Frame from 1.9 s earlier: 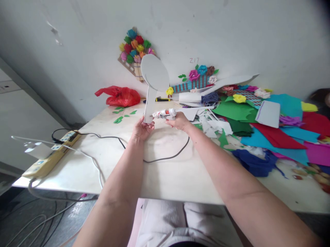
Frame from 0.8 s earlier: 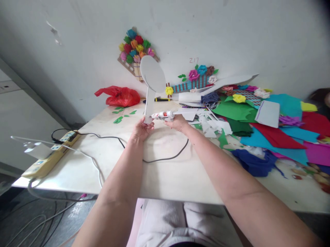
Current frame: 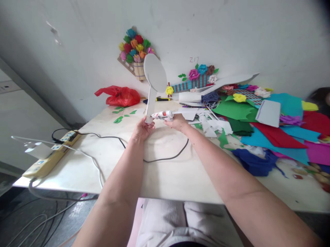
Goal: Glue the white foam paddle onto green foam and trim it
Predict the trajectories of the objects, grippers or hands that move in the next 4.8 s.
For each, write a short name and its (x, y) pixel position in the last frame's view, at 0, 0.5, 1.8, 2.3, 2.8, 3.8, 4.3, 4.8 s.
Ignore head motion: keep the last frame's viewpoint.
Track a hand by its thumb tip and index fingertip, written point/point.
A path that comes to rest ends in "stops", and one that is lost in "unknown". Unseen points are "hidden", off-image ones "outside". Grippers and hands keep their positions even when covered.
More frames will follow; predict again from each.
white foam paddle: (155, 80) (149, 82) (151, 79) (152, 84) (153, 81) (152, 82) (151, 86) (174, 88)
white hot glue gun: (164, 115) (167, 112) (166, 114) (166, 114) (166, 114) (170, 109) (173, 106) (176, 107)

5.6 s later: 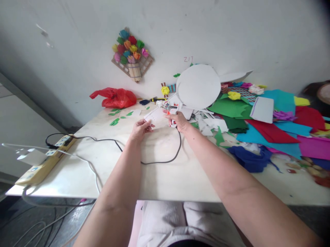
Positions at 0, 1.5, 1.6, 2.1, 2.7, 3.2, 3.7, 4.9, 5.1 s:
white foam paddle: (192, 92) (186, 102) stops
white hot glue gun: (171, 108) (165, 113) (165, 113) (162, 114) (160, 116) (159, 116) (158, 115) stops
right hand: (164, 116)/(163, 115) (167, 123)/(167, 123) (167, 123)/(167, 123) (167, 122)/(167, 122) (165, 121)/(163, 119) (163, 122)/(163, 120) (162, 122)/(163, 121) (167, 122)/(166, 120) (166, 121)/(166, 119)

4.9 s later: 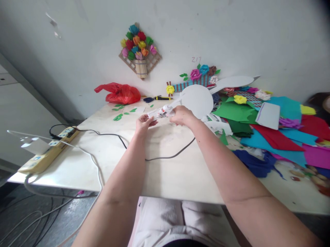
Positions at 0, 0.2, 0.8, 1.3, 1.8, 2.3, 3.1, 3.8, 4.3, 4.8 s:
white foam paddle: (192, 103) (192, 103) (192, 103) (191, 104) (193, 102) (193, 102) (193, 103) (193, 103) (193, 102) (185, 93)
white hot glue gun: (164, 111) (164, 111) (163, 113) (163, 113) (167, 109) (166, 108) (164, 110) (164, 110) (164, 109) (168, 106)

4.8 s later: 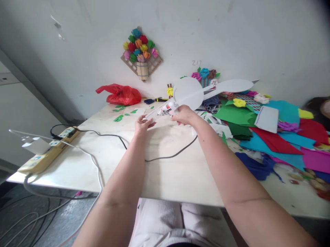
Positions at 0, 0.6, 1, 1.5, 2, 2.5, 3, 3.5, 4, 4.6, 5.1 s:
white foam paddle: (186, 95) (175, 83) (194, 84) (203, 100) (203, 99) (200, 94) (197, 92) (183, 89) (178, 97) (183, 97) (168, 101)
white hot glue gun: (169, 108) (167, 126) (173, 125) stops
left hand: (154, 118)/(148, 116) (148, 115)/(141, 115) (153, 118)/(147, 116) (156, 122)/(157, 119) (149, 113)/(159, 121) (160, 123)/(161, 118) (158, 117)/(161, 119) (158, 116)/(161, 123) (159, 122)/(157, 125) (161, 115)/(167, 114) (144, 112)/(148, 113)
right hand: (172, 121)/(172, 120) (174, 128)/(170, 124) (171, 113)/(171, 112) (175, 106)/(177, 113) (175, 109)/(179, 116) (178, 103)/(177, 110) (175, 110)/(176, 112) (167, 117)/(170, 118) (173, 109)/(176, 115) (169, 108)/(170, 112) (175, 108)/(175, 115)

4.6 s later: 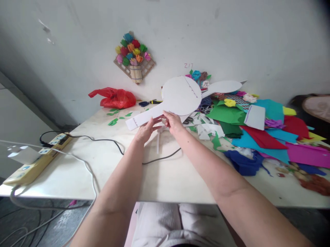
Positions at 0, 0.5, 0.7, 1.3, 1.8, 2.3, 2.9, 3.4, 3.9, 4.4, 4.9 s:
white foam paddle: (175, 99) (162, 104) (160, 105) (146, 108) (149, 113) (148, 115) (147, 97) (148, 100) (138, 102) (139, 103) (144, 106)
white hot glue gun: (162, 126) (162, 126) (162, 126) (162, 126) (162, 126) (162, 126) (162, 126) (162, 126) (164, 128) (164, 125) (179, 111)
left hand: (154, 117)/(161, 116) (138, 115)/(143, 116) (133, 115)/(139, 116) (145, 116)/(143, 114) (144, 120)/(142, 115) (141, 121)/(139, 114) (125, 114)/(138, 114) (148, 119)/(148, 119) (144, 118)/(143, 118) (144, 119)/(144, 120) (147, 120)/(147, 120)
right hand: (162, 111)/(164, 114) (169, 110)/(170, 116) (174, 109)/(177, 117) (160, 117)/(162, 118) (175, 108)/(175, 112) (176, 113)/(172, 104) (167, 114)/(168, 119) (162, 115)/(167, 120) (170, 124)/(170, 121) (169, 129)/(170, 126) (175, 117)/(175, 116)

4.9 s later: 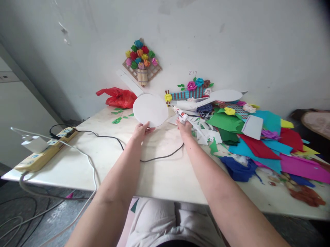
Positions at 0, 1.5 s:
white hot glue gun: (181, 115) (170, 124)
right hand: (176, 120)/(177, 119) (168, 130)/(170, 128)

